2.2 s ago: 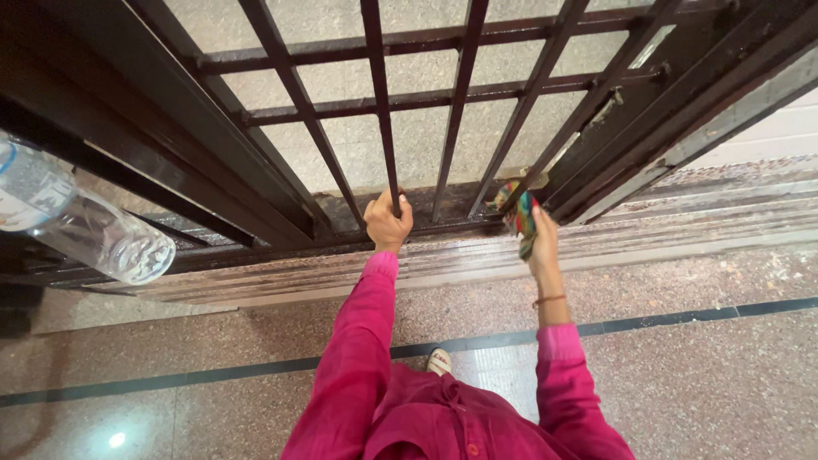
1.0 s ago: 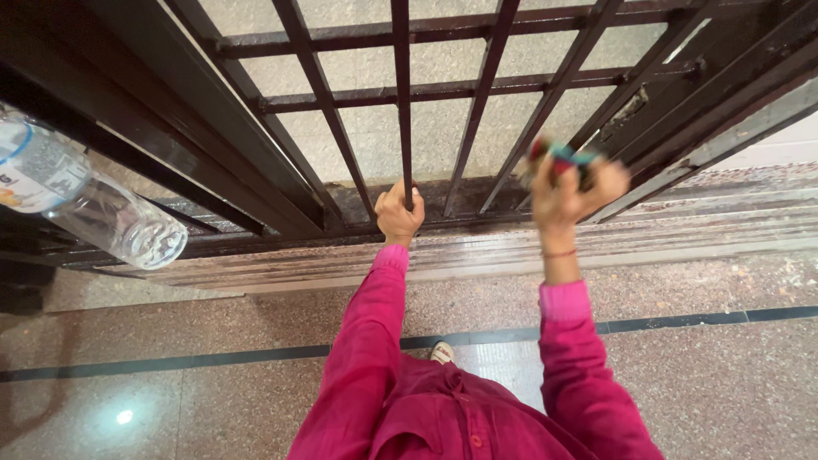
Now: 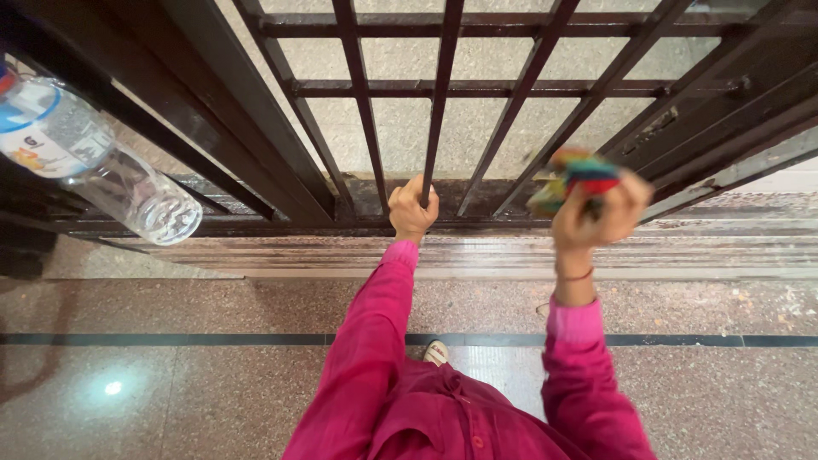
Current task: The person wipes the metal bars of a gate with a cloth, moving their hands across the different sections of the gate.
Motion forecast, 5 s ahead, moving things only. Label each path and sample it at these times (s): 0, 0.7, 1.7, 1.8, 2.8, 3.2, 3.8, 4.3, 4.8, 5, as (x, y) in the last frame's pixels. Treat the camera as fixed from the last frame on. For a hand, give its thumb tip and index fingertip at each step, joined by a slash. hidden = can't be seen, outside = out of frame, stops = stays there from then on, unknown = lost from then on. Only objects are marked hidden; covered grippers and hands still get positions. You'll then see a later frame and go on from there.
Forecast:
multicolored cleaning cloth: (575, 179) (496, 213) (499, 213) (506, 193) (518, 177) (527, 156) (538, 143) (477, 197) (493, 153) (496, 141)
right hand: (583, 171)/(590, 169) (494, 215)/(496, 211) (511, 205)/(506, 195) (539, 190)/(516, 172) (600, 136)/(532, 152) (554, 154)/(552, 151) (532, 163)/(530, 138) (461, 216)/(459, 210) (489, 172)/(490, 162) (506, 154)/(509, 137)

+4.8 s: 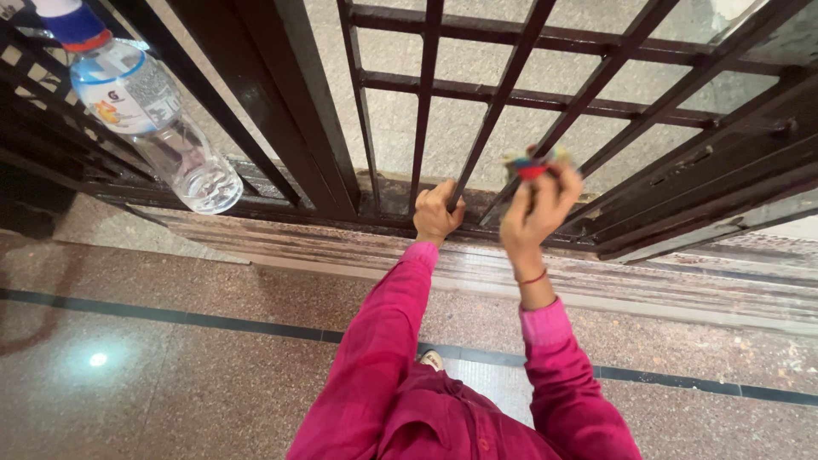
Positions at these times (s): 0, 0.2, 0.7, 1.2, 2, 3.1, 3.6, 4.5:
multicolored cleaning cloth: (533, 166) (541, 154) (498, 200) (506, 197) (535, 134) (442, 187) (485, 130) (471, 155)
left hand: (459, 195)/(455, 191) (460, 194)/(456, 191) (458, 197)/(457, 183) (462, 200)/(459, 190) (463, 201)/(459, 186) (461, 203)/(455, 194) (458, 213)/(453, 190) (402, 204)/(393, 192)
right hand: (527, 184)/(529, 174) (549, 167)/(554, 152) (542, 200)/(519, 178) (564, 167)/(511, 159) (528, 140)/(534, 149) (445, 196)/(445, 191) (478, 126)/(488, 143) (500, 176)/(507, 135)

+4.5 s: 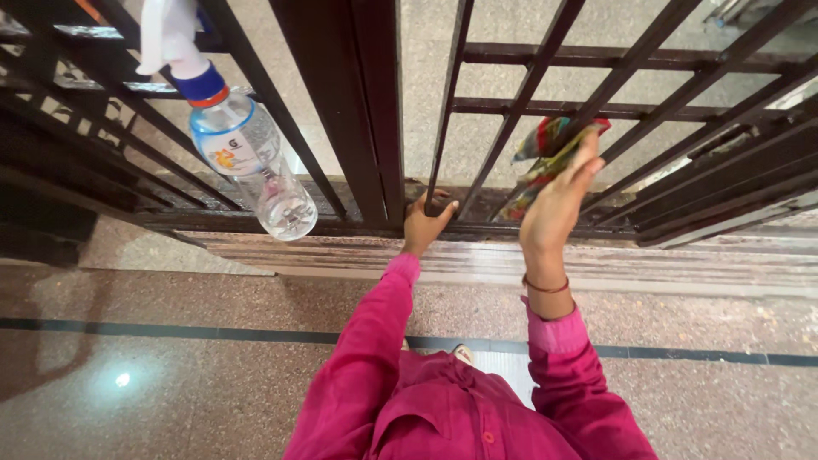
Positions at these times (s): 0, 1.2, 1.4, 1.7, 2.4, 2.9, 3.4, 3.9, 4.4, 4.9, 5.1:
multicolored cleaning cloth: (552, 153) (500, 200) (507, 220) (543, 116) (455, 216) (514, 137) (473, 214) (483, 184) (478, 152) (455, 197) (476, 212)
right hand: (592, 172)/(585, 131) (521, 192)/(513, 181) (513, 223)/(517, 210) (536, 133)/(535, 136) (460, 227)/(457, 224) (516, 149)/(516, 173) (476, 208)/(482, 201) (485, 196)/(495, 179) (517, 141)/(492, 140) (478, 202)/(473, 193) (480, 209)/(482, 205)

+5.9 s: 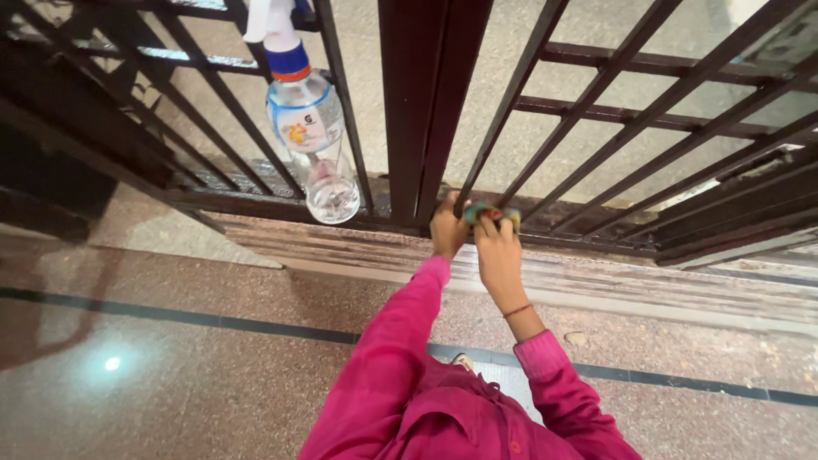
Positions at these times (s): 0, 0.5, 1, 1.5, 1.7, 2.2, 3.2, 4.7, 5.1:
multicolored cleaning cloth: (489, 215) (463, 273) (495, 132) (459, 212) (463, 204) (508, 126) (509, 116) (454, 199) (467, 170)
left hand: (467, 202)/(463, 196) (460, 261)/(459, 257) (515, 141)/(507, 135) (470, 222)/(463, 212) (473, 200)/(468, 205) (514, 145)/(510, 140) (517, 139)/(513, 128) (462, 211)/(460, 210) (492, 197)/(485, 187)
right hand: (485, 238)/(478, 224) (492, 259)/(501, 235) (672, 142)/(758, 145) (645, 156)/(687, 147) (644, 155)/(687, 144) (639, 156)/(683, 144) (632, 159)/(675, 147) (633, 156)/(674, 144) (630, 155)/(667, 142)

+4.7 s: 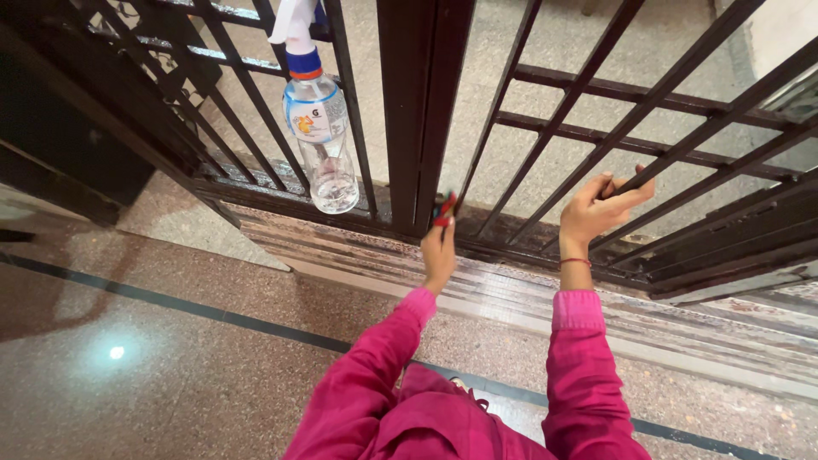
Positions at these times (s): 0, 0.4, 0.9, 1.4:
multicolored cleaning cloth: (445, 210) (454, 180) (495, 161) (472, 248)
left hand: (450, 221)/(450, 221) (476, 207)/(471, 198) (466, 201)/(473, 183) (469, 249)/(466, 241)

